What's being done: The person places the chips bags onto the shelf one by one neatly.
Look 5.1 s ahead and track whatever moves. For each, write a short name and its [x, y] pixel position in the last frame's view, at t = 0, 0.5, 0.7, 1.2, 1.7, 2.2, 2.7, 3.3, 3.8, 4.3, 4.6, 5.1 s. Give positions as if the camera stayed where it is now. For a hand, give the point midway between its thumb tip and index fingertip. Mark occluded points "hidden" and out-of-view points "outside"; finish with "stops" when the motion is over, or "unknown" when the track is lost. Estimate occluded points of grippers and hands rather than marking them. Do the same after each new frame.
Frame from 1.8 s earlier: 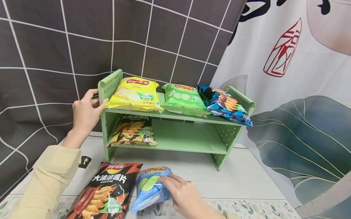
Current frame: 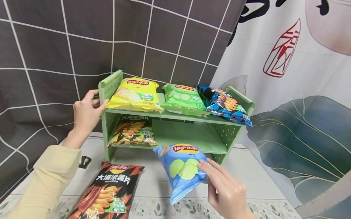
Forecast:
light blue lime Lay's chips bag: [183, 168] [187, 153] [184, 152] [182, 149] [179, 145] [177, 140] [175, 137] [175, 133] [172, 133] [168, 133] stops
right hand: [208, 171] [210, 157] [206, 156] [197, 157] [191, 158] [188, 150] [186, 146] [185, 145] [183, 143] [178, 143] [175, 146] [172, 149]

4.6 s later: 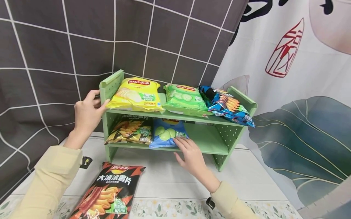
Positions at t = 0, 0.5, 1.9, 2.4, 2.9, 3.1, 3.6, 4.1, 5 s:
black and red Lay's chips bag: [110, 193] [110, 193] [110, 193] [110, 193] [110, 193] [112, 193] [116, 193] stops
right hand: [176, 146] [173, 150] [128, 191] [116, 214] [115, 216] [118, 215] [128, 216] [122, 217] [115, 218]

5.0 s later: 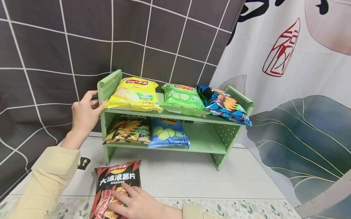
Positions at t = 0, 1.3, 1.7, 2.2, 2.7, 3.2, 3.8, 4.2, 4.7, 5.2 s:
black and red Lay's chips bag: [116, 192] [117, 188] [120, 187] [127, 190] [138, 186] [164, 177] [184, 177] [198, 169] [213, 151] [214, 142]
right hand: [113, 217] [120, 199] [128, 190] [139, 192] [155, 191] [186, 184] [209, 187] [225, 181] [237, 162] [236, 149]

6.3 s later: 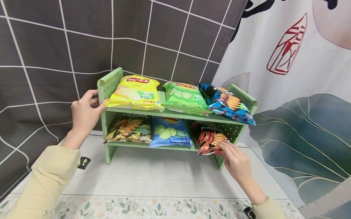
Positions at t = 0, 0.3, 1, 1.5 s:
right hand: [226, 148] [223, 147] [216, 147] [213, 147]

